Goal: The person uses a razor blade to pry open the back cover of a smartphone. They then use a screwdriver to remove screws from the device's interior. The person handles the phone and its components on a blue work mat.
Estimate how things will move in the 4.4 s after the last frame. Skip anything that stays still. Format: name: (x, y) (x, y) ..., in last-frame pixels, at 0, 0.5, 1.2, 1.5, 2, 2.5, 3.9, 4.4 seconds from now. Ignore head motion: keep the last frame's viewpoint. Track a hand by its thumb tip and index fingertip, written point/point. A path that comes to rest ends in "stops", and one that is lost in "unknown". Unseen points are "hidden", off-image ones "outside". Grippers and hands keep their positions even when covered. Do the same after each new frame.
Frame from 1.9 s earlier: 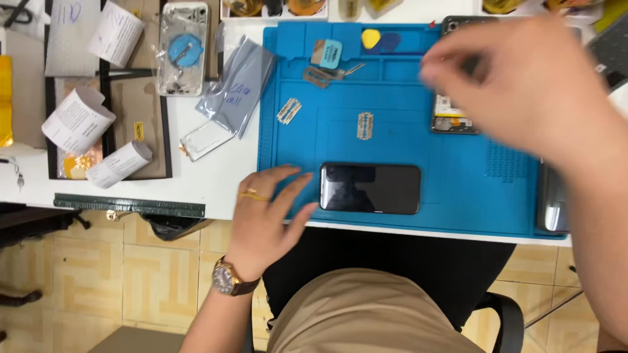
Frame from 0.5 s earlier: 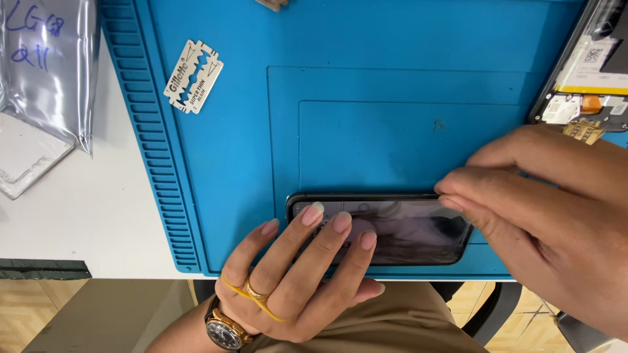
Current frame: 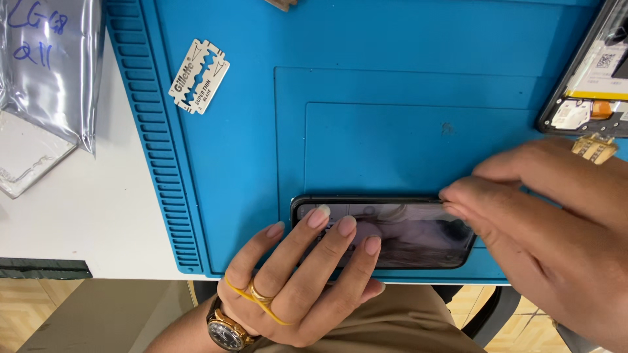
black smartphone: (385, 232) (381, 238) (383, 238) (379, 254) (360, 273) (363, 274) (367, 273) (368, 274)
Gillette razor blade: hidden (417, 209) (395, 209) (395, 239) (399, 248) (402, 246) (393, 242) (392, 238)
left hand: (383, 298)/(375, 247) (381, 294)/(373, 238) (350, 279)/(318, 193) (352, 274)/(314, 224) (342, 270)/(317, 236) (342, 272)/(317, 236) (347, 273)/(322, 234) (346, 273)/(325, 235)
right hand: (457, 227)/(441, 186) (447, 245)/(423, 204) (430, 211)/(413, 197) (400, 248)/(415, 215) (413, 254)/(413, 214) (406, 249)/(412, 217) (400, 233)/(406, 227) (400, 229)/(408, 226)

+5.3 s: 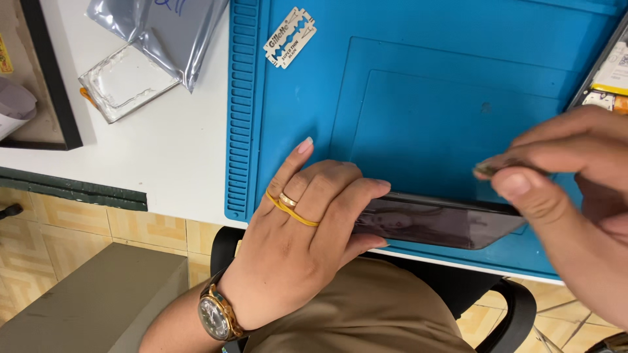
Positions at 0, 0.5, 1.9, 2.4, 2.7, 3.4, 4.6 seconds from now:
Gillette razor blade: (494, 168) (473, 196) (431, 200) (434, 196) (433, 195) (430, 193) (430, 200)
left hand: (394, 232)/(379, 187) (390, 234)/(377, 181) (390, 230)/(392, 181) (393, 231)/(392, 187) (392, 232)/(391, 187) (391, 235)/(391, 189) (389, 234)/(398, 200)
right hand: (498, 176)/(485, 170) (486, 209)/(474, 183) (444, 225)/(446, 191) (433, 213)/(450, 194) (431, 207)/(449, 197) (433, 202)/(447, 198) (437, 200)/(439, 205)

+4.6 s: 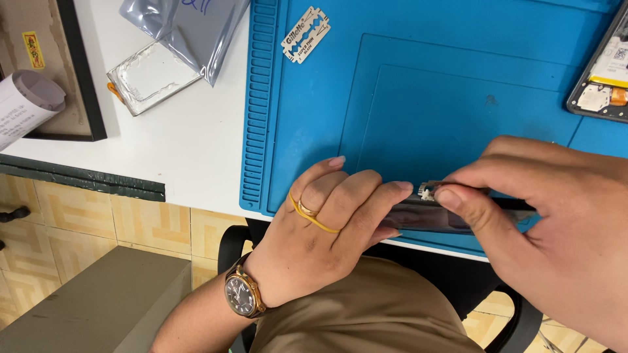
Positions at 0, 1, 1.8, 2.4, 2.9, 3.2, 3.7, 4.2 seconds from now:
black smartphone: (432, 214) (422, 210) (435, 234) (422, 245) (421, 239) (433, 244) (435, 241) (428, 236)
Gillette razor blade: (434, 190) (481, 204) (462, 249) (457, 262) (452, 259) (558, 200) (533, 163) (533, 163)
left hand: (395, 222)/(403, 188) (399, 220)/(401, 182) (391, 227)/(420, 218) (418, 262)/(426, 260) (430, 254)/(427, 261) (446, 267)/(420, 266) (453, 270)/(414, 258) (455, 263)/(444, 258)
right hand: (441, 190)/(443, 196) (496, 229)/(484, 186) (463, 287)/(451, 233) (460, 281)/(474, 254) (451, 272)/(475, 251) (574, 212)/(534, 194) (561, 279)/(495, 210) (508, 299)/(507, 201)

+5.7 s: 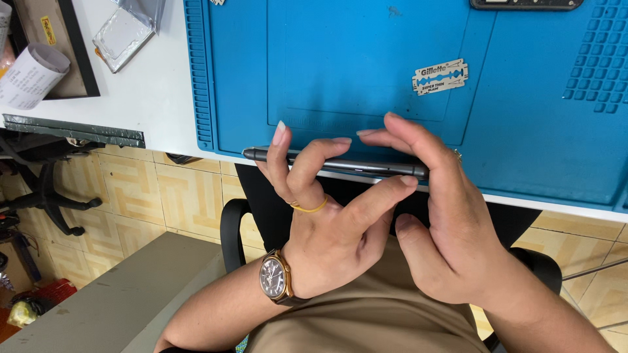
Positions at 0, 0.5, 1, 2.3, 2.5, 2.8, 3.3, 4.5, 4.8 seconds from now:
black smartphone: (339, 164) (342, 137) (371, 120) (294, 120) (298, 120) (304, 119) (295, 124) (296, 106) (287, 111)
left hand: (377, 192)/(411, 191) (388, 177)/(416, 143) (426, 140)/(403, 100) (355, 129)/(340, 152) (354, 135)/(344, 157) (356, 144)/(351, 166) (340, 154)/(332, 168) (341, 135)/outside (334, 167)/(217, 143)
right hand: (415, 225)/(391, 128) (417, 165)/(423, 139) (444, 164)/(453, 130) (358, 199)/(333, 98) (366, 201)/(341, 97) (374, 204)/(346, 99) (322, 182)/(344, 101) (364, 110)/(344, 86) (354, 114)/(351, 80)

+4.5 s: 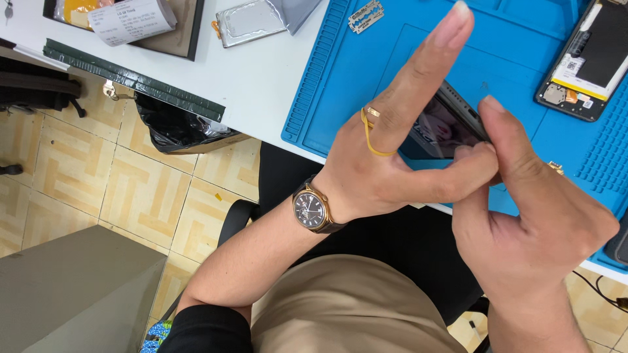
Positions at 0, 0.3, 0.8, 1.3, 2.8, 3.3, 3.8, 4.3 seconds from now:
black smartphone: (444, 123) (450, 123) (473, 108) (476, 115) (408, 170) (410, 190) (417, 208) (427, 190)
left hand: (476, 152)/(465, 33) (475, 173)/(451, 126) (444, 151)/(447, 87) (429, 148)/(444, 96) (386, 198)/(378, 106) (376, 188)/(419, 178) (387, 227)/(415, 213) (397, 192)/(425, 186)
right hand: (487, 140)/(493, 119) (486, 140)/(501, 116) (535, 132)/(560, 96) (498, 150)/(546, 100) (430, 194)/(439, 146) (428, 223)/(425, 171) (412, 226)/(420, 177) (469, 214)/(472, 154)

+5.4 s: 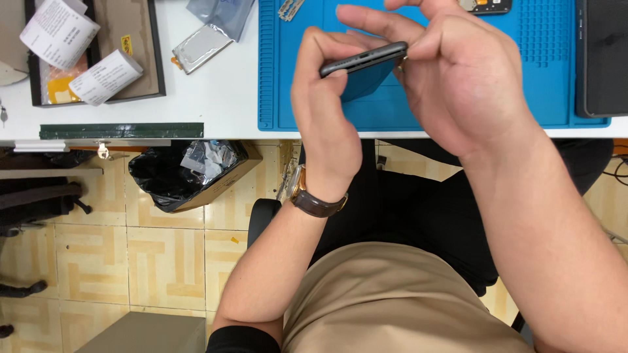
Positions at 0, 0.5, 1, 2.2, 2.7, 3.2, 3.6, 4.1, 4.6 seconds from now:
black smartphone: (365, 69) (363, 64) (361, 58) (310, 108) (300, 105) (301, 106) (321, 94) (394, 136) (392, 95)
left hand: (339, 79)/(358, 71) (341, 73)/(356, 62) (337, 64)/(348, 56) (254, 141)/(273, 123) (241, 141)/(262, 124) (241, 137)/(262, 120) (261, 137)/(279, 115) (353, 129)/(394, 120) (406, 120)/(392, 68)
right hand: (418, 67)/(393, 11) (402, 73)/(396, 31) (396, 75)/(390, 35) (357, 105)/(343, 70) (360, 100)/(348, 64) (362, 98)/(349, 67) (380, 78)/(364, 64) (432, 87)/(405, 104) (417, 87)/(393, 99)

